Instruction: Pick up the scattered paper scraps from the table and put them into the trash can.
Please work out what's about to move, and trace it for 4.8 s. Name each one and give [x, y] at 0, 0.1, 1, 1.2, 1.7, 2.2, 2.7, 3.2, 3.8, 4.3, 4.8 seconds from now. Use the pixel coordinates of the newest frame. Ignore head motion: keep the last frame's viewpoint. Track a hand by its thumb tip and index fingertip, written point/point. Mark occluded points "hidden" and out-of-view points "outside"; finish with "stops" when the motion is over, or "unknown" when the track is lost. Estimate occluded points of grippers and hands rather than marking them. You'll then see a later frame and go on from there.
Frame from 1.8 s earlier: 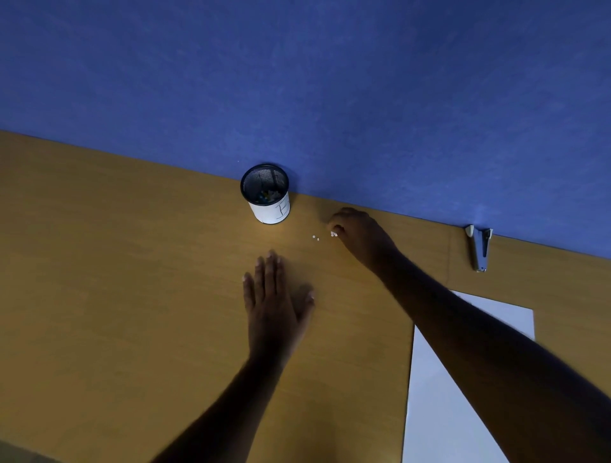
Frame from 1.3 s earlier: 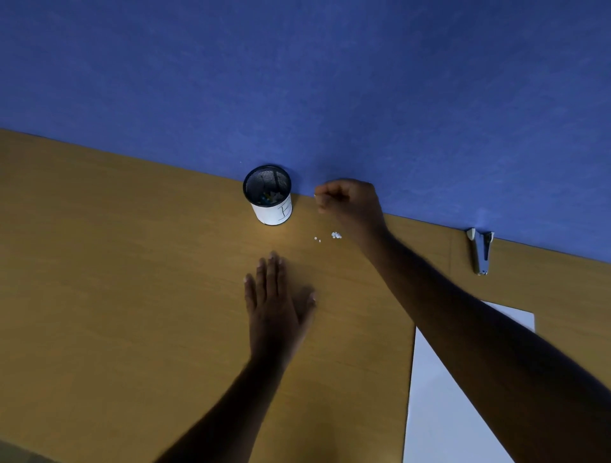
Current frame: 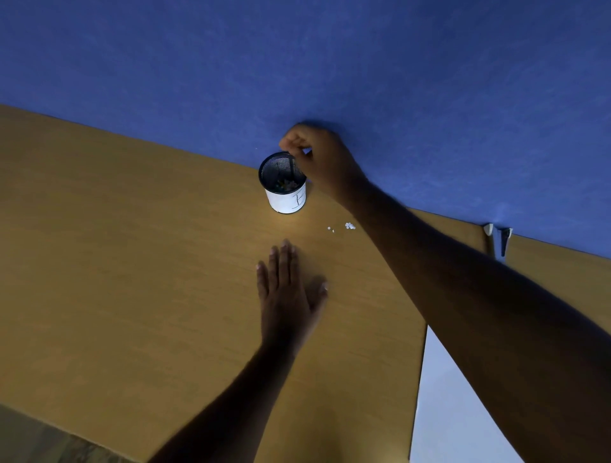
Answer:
small white paper scrap: [333, 231] [333, 231] hidden hidden hidden [286, 167] hidden hidden hidden hidden hidden
pinch of white paper scraps: [349, 226] [349, 226] [349, 226] [349, 226] [349, 226] [349, 226] [349, 226] [349, 226] hidden hidden [342, 191]
right hand: [301, 153]/[289, 150] [309, 154]/[303, 152] [339, 239]/[326, 229] [339, 240]/[328, 232] [350, 211]/[346, 205] [293, 161]/[284, 162] [291, 160]/[285, 156] [351, 210]/[345, 203] [357, 235]/[343, 222] [350, 231]/[346, 215] [343, 188]/[360, 175]

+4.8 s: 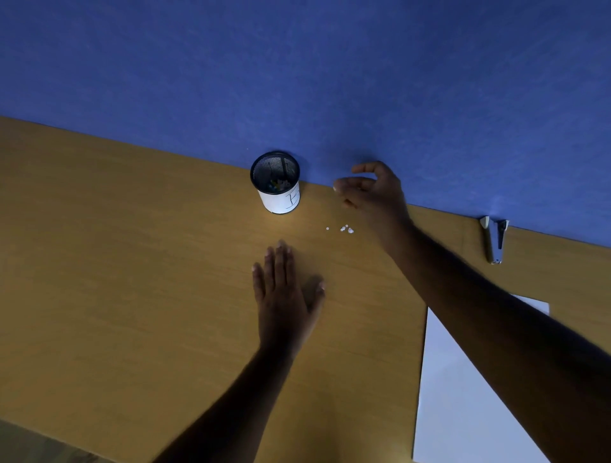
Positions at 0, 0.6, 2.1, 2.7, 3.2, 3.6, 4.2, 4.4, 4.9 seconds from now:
pinch of white paper scraps: [335, 189] [277, 169] hidden hidden hidden hidden hidden hidden hidden
right hand: [336, 185]/[352, 172] [281, 165]/[285, 159] [351, 231]/[332, 218] [357, 243]/[341, 230] [360, 226]/[354, 221] [352, 204]/[351, 196] [285, 168]/[278, 165] [281, 168]/[276, 164] [326, 166]/[323, 165]

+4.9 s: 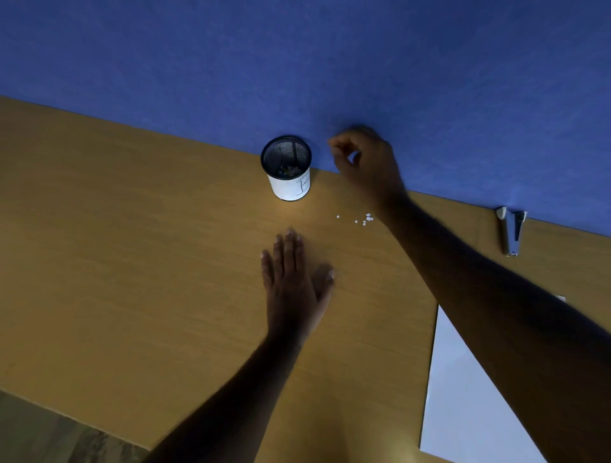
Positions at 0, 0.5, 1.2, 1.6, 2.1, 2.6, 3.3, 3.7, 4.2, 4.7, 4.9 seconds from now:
pinch of white paper scraps: [369, 218] hidden hidden [369, 208] [302, 151] hidden hidden hidden hidden hidden hidden
right hand: [339, 151]/[337, 150] [373, 223]/[363, 209] [369, 233]/[359, 219] [371, 207]/[367, 201] [309, 151]/[307, 144] [290, 148]/[284, 147] [298, 138]/[294, 136] [357, 187]/[351, 183] [372, 239]/[361, 222] [371, 234]/[362, 221] [366, 225]/[363, 217]

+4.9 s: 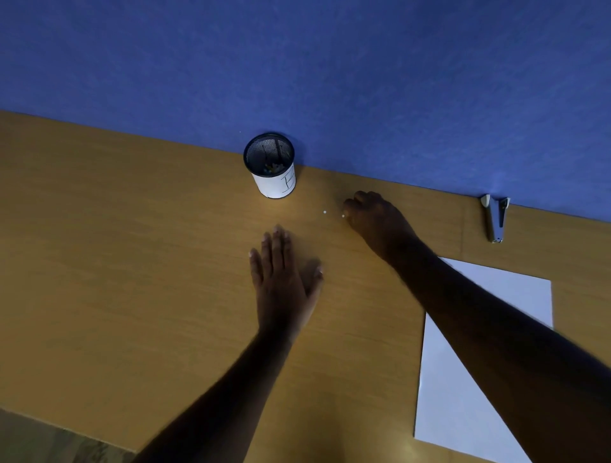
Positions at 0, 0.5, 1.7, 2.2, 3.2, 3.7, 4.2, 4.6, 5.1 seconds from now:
right hand: [353, 218]/[350, 211] [333, 170]/[336, 162] [314, 143]/[307, 139] [352, 231]/[332, 218] [341, 219]/[324, 202] [369, 219]/[356, 203] [362, 227]/[350, 212] [367, 218]/[353, 205] [361, 228]/[348, 212]

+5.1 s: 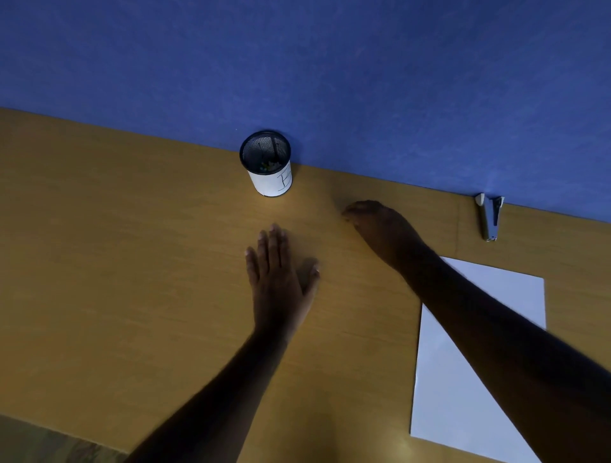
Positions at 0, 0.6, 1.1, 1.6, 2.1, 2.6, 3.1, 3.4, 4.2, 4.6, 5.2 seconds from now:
right hand: [357, 227]/[344, 211] [353, 221]/[345, 210] [355, 183]/[355, 177] [277, 155]/[274, 153] [262, 139]/[260, 135] [359, 212]/[345, 196] [361, 223]/[346, 210] [355, 222]/[347, 211] [277, 140]/[271, 138] [271, 142]/[263, 141] [356, 206]/[354, 201]

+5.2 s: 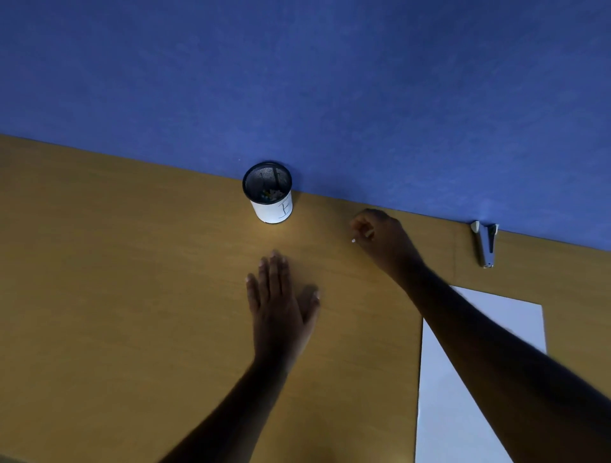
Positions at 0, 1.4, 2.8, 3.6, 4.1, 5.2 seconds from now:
right hand: [355, 233]/[353, 229] [284, 177]/[278, 173] [354, 244]/[352, 237] [363, 232]/[358, 227] [350, 237]/[347, 233] [351, 239]/[351, 240]

